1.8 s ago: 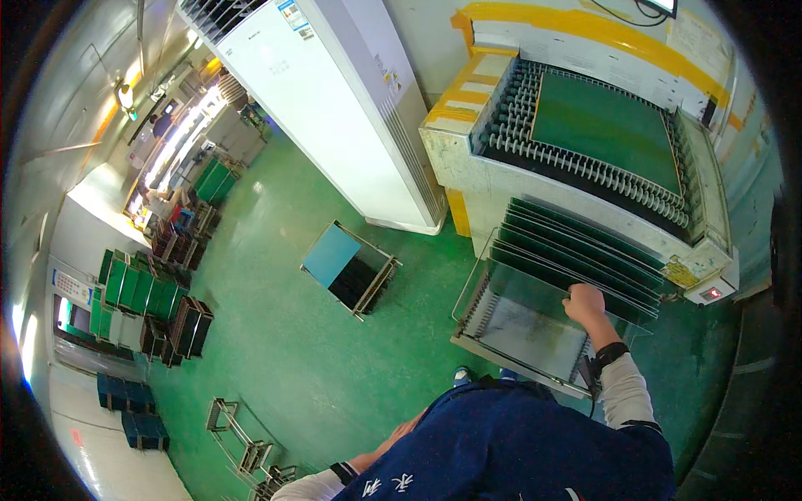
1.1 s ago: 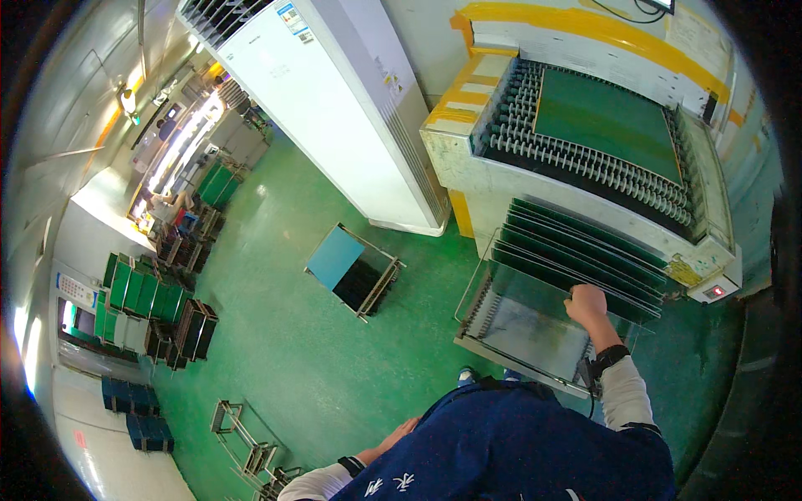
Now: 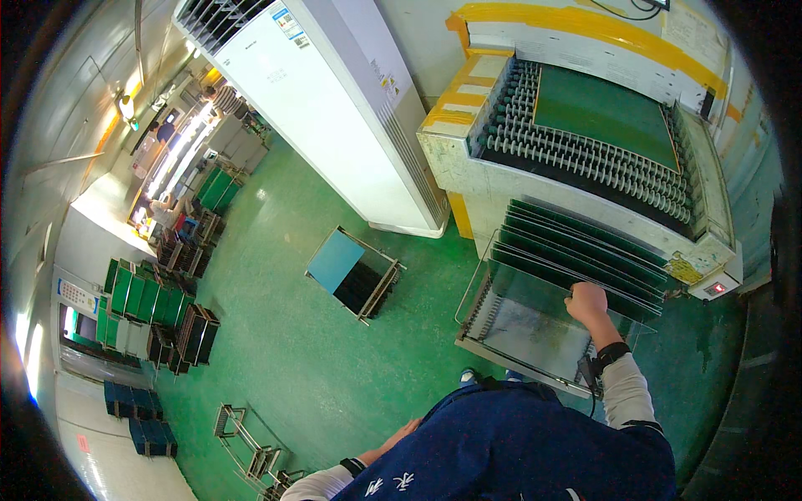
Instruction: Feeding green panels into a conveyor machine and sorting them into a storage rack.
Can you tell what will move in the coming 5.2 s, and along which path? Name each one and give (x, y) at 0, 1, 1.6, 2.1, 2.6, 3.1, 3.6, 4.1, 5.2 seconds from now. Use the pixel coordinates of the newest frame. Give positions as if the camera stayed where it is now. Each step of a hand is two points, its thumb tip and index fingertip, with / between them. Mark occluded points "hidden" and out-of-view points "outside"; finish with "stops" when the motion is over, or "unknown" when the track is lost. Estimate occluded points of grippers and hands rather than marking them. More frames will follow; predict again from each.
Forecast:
green circuit board panel: (549, 296) (548, 296) (547, 296) (548, 297) (548, 296) (547, 296) (542, 298) (583, 224) (594, 164)
right hand: (568, 303)/(575, 296) (568, 303)/(575, 295) (568, 303)/(574, 294) (568, 303)/(575, 297) (568, 303)/(575, 297) (568, 300)/(575, 294) (571, 296)/(576, 282) (660, 236)/(660, 225) (609, 220)/(602, 226)

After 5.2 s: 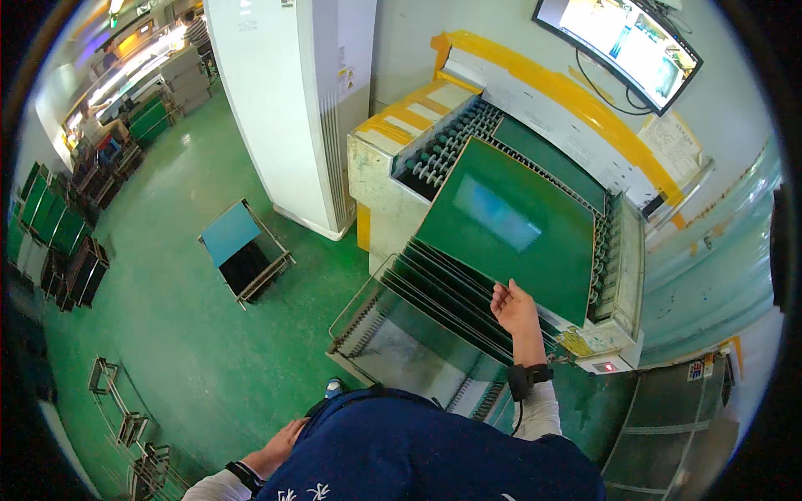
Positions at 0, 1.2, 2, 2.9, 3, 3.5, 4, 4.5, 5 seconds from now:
green circuit board panel: (516, 225) (527, 217) (507, 209) stops
green circuit board panel: (439, 338) (439, 338) (439, 338) (426, 329) stops
left hand: (311, 442)/(313, 423) (316, 454)/(315, 433) (311, 454)/(310, 430) (291, 465)/(291, 433) (291, 466)/(290, 433) (291, 468)/(292, 436) stops
right hand: (512, 280)/(504, 283) (519, 263)/(512, 268) (476, 299)/(467, 303) (456, 339)/(464, 335) stops

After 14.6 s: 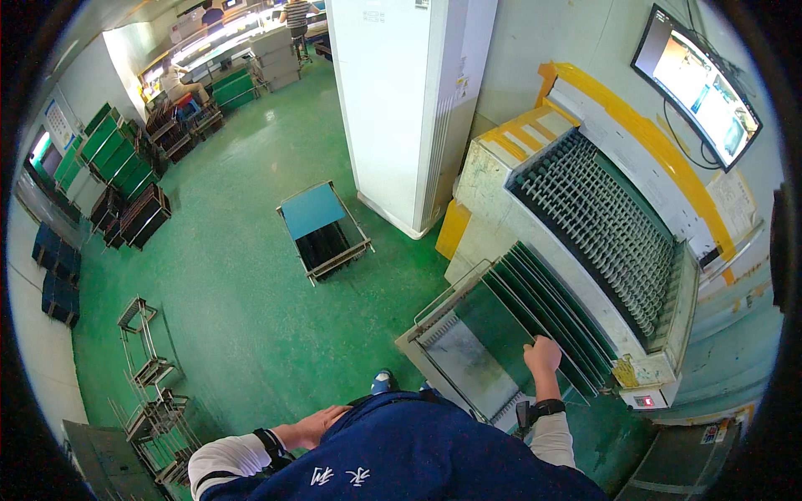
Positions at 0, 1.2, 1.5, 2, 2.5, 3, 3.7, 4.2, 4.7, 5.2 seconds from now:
green circuit board panel: (503, 331) (503, 331) (503, 331) (503, 330) (504, 330) (506, 330) (601, 272) (620, 248) (624, 220) (626, 212)
left hand: (341, 447)/(354, 412) (341, 448)/(355, 412) (342, 448)/(355, 412) (342, 445)/(355, 412) (341, 445)/(353, 412) (344, 441)/(358, 408) (354, 430)/(370, 399) (364, 424)/(371, 401) (368, 428)/(373, 408) (368, 436)/(371, 416)
right hand: (526, 349)/(536, 341) (527, 349)/(537, 340) (526, 348)/(537, 341) (527, 349)/(536, 341) (528, 346)/(538, 338) (532, 348)/(543, 338) (652, 325)/(651, 320) (630, 287)/(629, 286) (623, 251)/(612, 256) (602, 250)/(608, 240)

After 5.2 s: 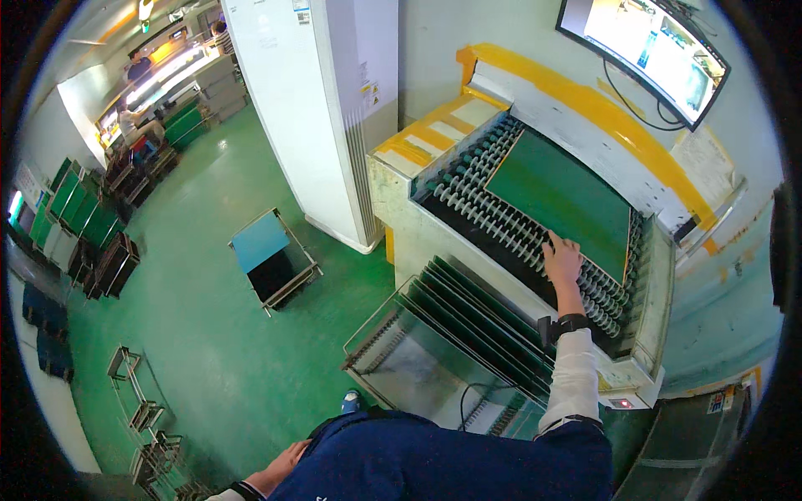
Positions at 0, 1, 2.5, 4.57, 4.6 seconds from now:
green circuit board panel: (457, 353) (457, 353) (445, 346) (537, 257) (537, 256)
left hand: (311, 465)/(314, 445) (311, 460)/(313, 437) (293, 472)/(299, 436) (307, 464)/(311, 433) (307, 464)/(311, 433)
right hand: (545, 247)/(552, 233) (522, 286)/(528, 272) (466, 358)/(475, 353) (541, 311)/(528, 316) (541, 310)/(527, 316)

